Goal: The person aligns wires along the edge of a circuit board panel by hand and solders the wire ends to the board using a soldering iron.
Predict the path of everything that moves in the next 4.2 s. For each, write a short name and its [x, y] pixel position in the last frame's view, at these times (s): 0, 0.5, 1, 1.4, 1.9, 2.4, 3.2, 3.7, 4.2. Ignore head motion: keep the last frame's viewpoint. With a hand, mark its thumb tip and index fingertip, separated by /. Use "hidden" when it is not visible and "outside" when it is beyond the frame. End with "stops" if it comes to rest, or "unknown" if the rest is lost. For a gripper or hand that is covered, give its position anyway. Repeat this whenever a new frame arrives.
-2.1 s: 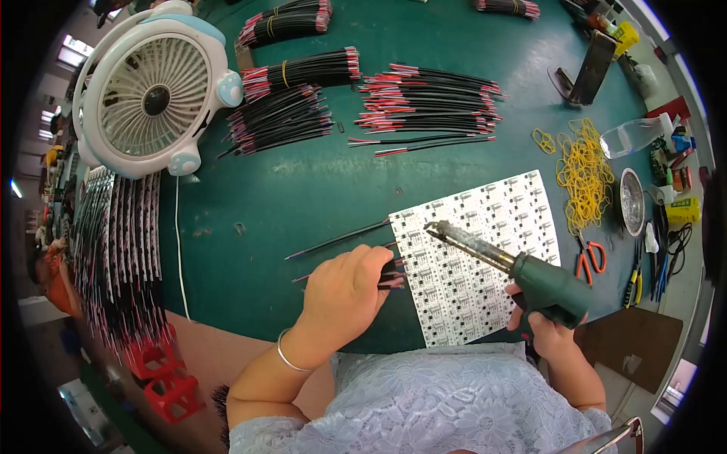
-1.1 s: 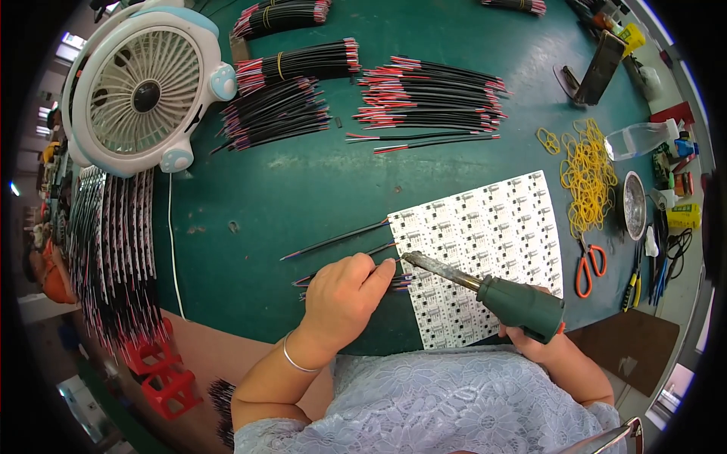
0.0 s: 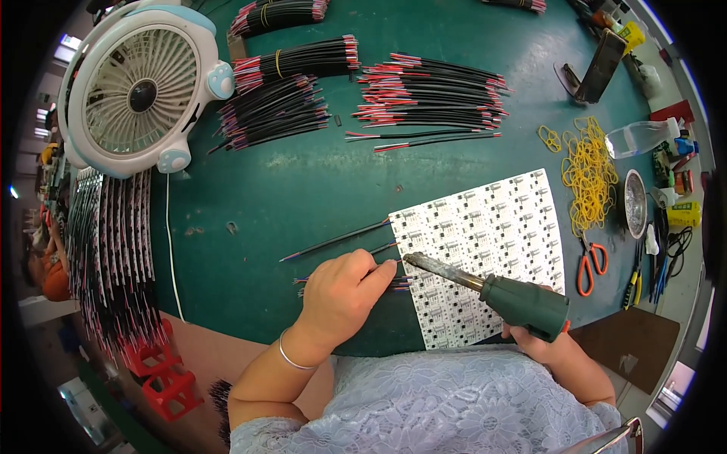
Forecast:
green soldering gun: [502, 294] [500, 293] [514, 288] [497, 291] [534, 272] [511, 295] [497, 306] [505, 310] [500, 305]
bunch of black wires with red and blue tips: [394, 284] [394, 285] [390, 279] [388, 277] [388, 270] [388, 283] [397, 295] stops
right hand: [505, 333]/[502, 309] [502, 333]/[498, 309] [518, 324]/[506, 291] [500, 332]/[498, 306] [535, 319]/[524, 272] [506, 335]/[504, 312] [503, 339]/[496, 313] [506, 340]/[498, 317] [507, 334]/[498, 311]

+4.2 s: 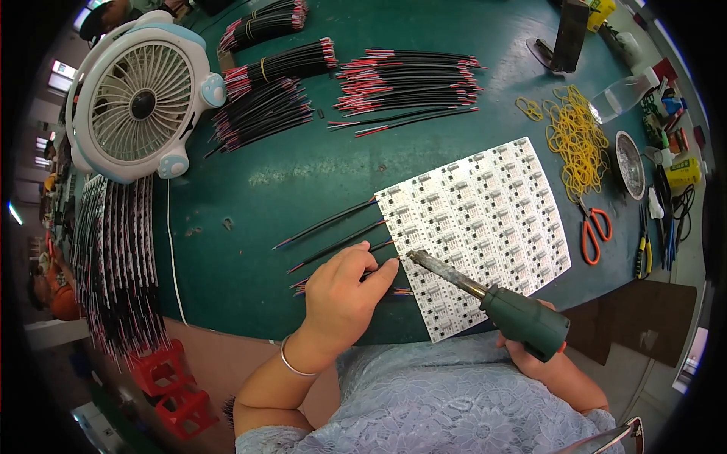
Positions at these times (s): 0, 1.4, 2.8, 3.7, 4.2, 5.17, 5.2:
green soldering gun: [500, 305] [513, 296] [506, 309] [537, 310] [522, 306] [511, 312] [513, 312]
bunch of black wires with red and blue tips: [398, 292] [393, 276] [393, 281] [397, 284] [400, 295] [401, 309] [401, 309]
black wire with red and blue tips: [369, 272] [340, 266] stops
black wire with red and blue tips: hidden hidden [367, 271] [368, 276] [347, 283] stops
left hand: [383, 275]/[391, 263] [380, 279]/[384, 267] [371, 280]/[387, 266] [378, 280]/[390, 272] [389, 297]/[394, 284] [380, 305]/[395, 288] [380, 305]/[395, 288]
right hand: [507, 335]/[498, 311] [513, 335]/[505, 298] [504, 336]/[500, 310] [525, 345]/[521, 317] [524, 341]/[520, 308] [510, 350]/[510, 322] [511, 350]/[511, 324]

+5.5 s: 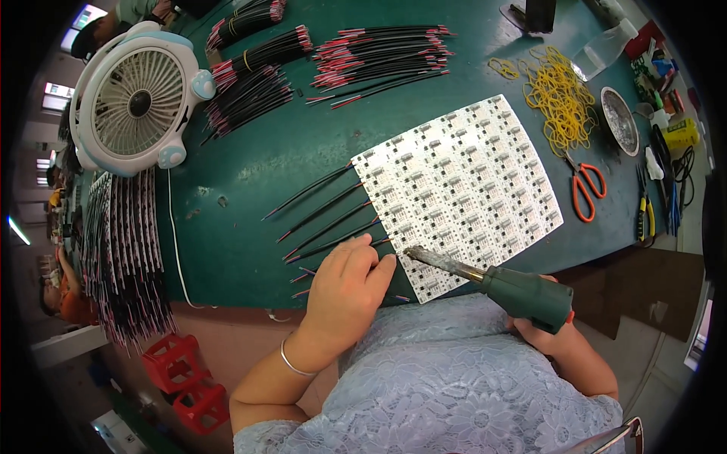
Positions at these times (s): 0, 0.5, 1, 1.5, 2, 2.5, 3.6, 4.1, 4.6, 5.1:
green soldering gun: [502, 285] [495, 288] [522, 281] [531, 281] [505, 294] [505, 299] [500, 301] [676, 211] [687, 126] [525, 285]
black wire with red and blue tips: hidden [368, 270] [369, 270] [327, 265] stops
black wire with red and blue tips: [392, 296] [392, 296] [392, 296] [373, 296] [397, 274] [397, 275] [396, 273] [390, 255] [387, 258] [383, 271]
left hand: [378, 273]/[390, 257] [373, 275]/[390, 262] [375, 274]/[391, 263] [391, 294]/[386, 270] [383, 291]/[392, 283] [385, 288]/[390, 283] [386, 287]/[391, 283] [389, 285]/[393, 277] [395, 281]/[394, 277] [385, 274]/[384, 269]
right hand: [514, 317]/[509, 288] [505, 327]/[501, 297] [513, 321]/[509, 288] [534, 323]/[524, 279] [512, 334]/[508, 307] [514, 326]/[507, 310] [510, 333]/[505, 311] [660, 238]/[656, 204] unknown

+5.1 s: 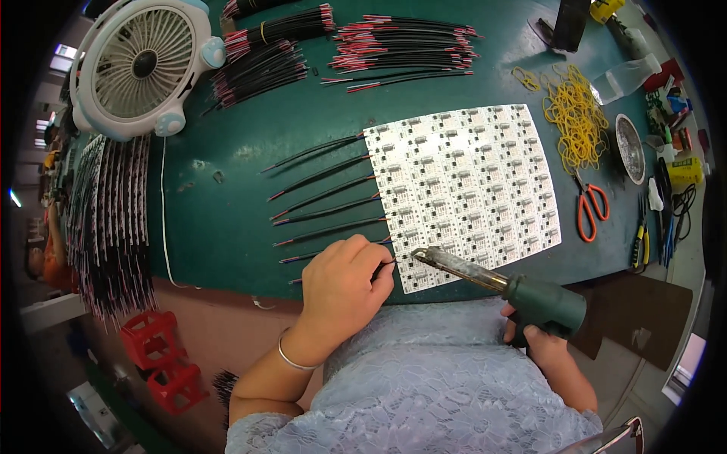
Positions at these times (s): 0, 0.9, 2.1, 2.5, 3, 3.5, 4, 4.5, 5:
green soldering gun: [523, 295] [538, 275] [579, 198] [573, 271] [504, 312] [489, 319] [507, 312] [495, 315] [540, 298]
black wire with red and blue tips: [381, 266] [377, 265] [338, 275] stops
black wire with red and blue tips: hidden hidden hidden [394, 271] [351, 292] [350, 294] [350, 289] stops
left hand: [382, 268]/[383, 264] [380, 265]/[377, 265] [276, 73]/[269, 72] [376, 278]/[378, 271] [378, 289]/[387, 282] stops
right hand: [526, 327]/[516, 286] [535, 313]/[526, 271] [582, 229]/[560, 201] [572, 317]/[552, 264] [503, 342]/[509, 310] [494, 349]/[498, 323] [505, 339]/[508, 312] [499, 342]/[497, 323] [533, 331]/[523, 296]

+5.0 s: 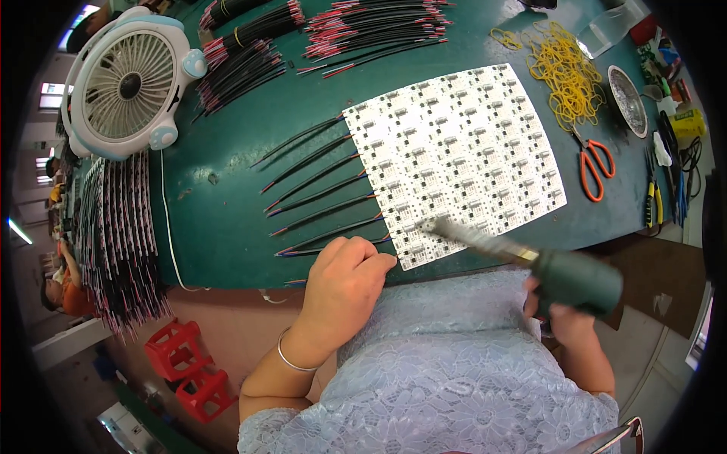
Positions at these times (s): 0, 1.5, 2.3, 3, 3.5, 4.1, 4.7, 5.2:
green soldering gun: [551, 270] [597, 162] [601, 158] [661, 105] [558, 103] [496, 172] [492, 176] [498, 178]
bunch of black wires with red and white tips: hidden [400, 6] [269, 73] [279, 45] [307, 150] [313, 153] stops
black wire with red and blue tips: [344, 274] hidden [332, 284] [332, 284] hidden hidden hidden hidden
left hand: [382, 269]/[388, 263] [379, 12]/[377, 6] [262, 30]/[260, 13] [290, 43]/[283, 22] [345, 145]/[357, 126] [357, 150]/[369, 132] stops
right hand: [545, 307]/[533, 269] [605, 192]/[582, 170] [606, 186]/[587, 161] [672, 158]/[644, 116] [583, 136]/[552, 119] [502, 219]/[493, 190] [503, 224]/[498, 190] [506, 225]/[498, 198]

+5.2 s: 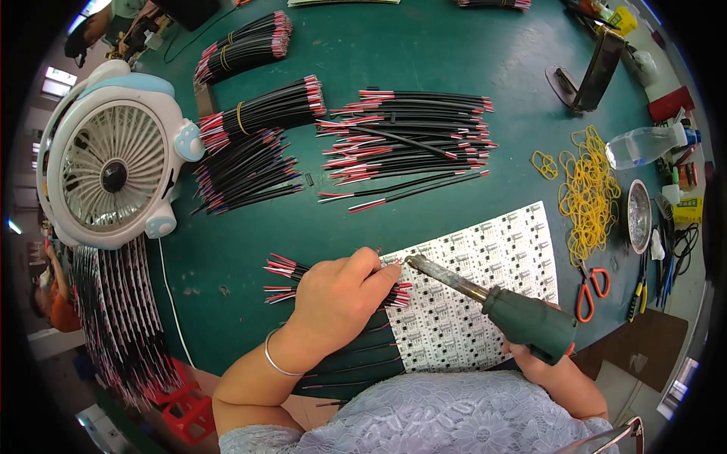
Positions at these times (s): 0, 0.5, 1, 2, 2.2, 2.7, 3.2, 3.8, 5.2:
green soldering gun: [503, 308] [514, 308] [502, 310] [547, 307] [522, 322] [501, 324] [495, 324] [498, 325] [522, 326]
bunch of black wires with red and white tips: [337, 285] [336, 287] [337, 284] [340, 320] [342, 316] stops
black wire with red and white tips: [383, 267] [383, 265] [385, 267] [334, 283] stops
left hand: [376, 282]/[394, 269] [374, 283]/[393, 269] [379, 283]/[394, 273] [381, 317]/[388, 302] [377, 314]/[393, 295] [380, 306]/[399, 287] [389, 302]/[396, 286] [390, 304]/[397, 289] [385, 304]/[397, 292]
right hand: [502, 350]/[500, 328] [503, 351]/[501, 330] [501, 354]/[499, 331] [546, 350]/[535, 304] [517, 360]/[516, 332] [499, 364]/[499, 343] [496, 364]/[499, 341] [497, 367]/[497, 345] [514, 368]/[510, 335]

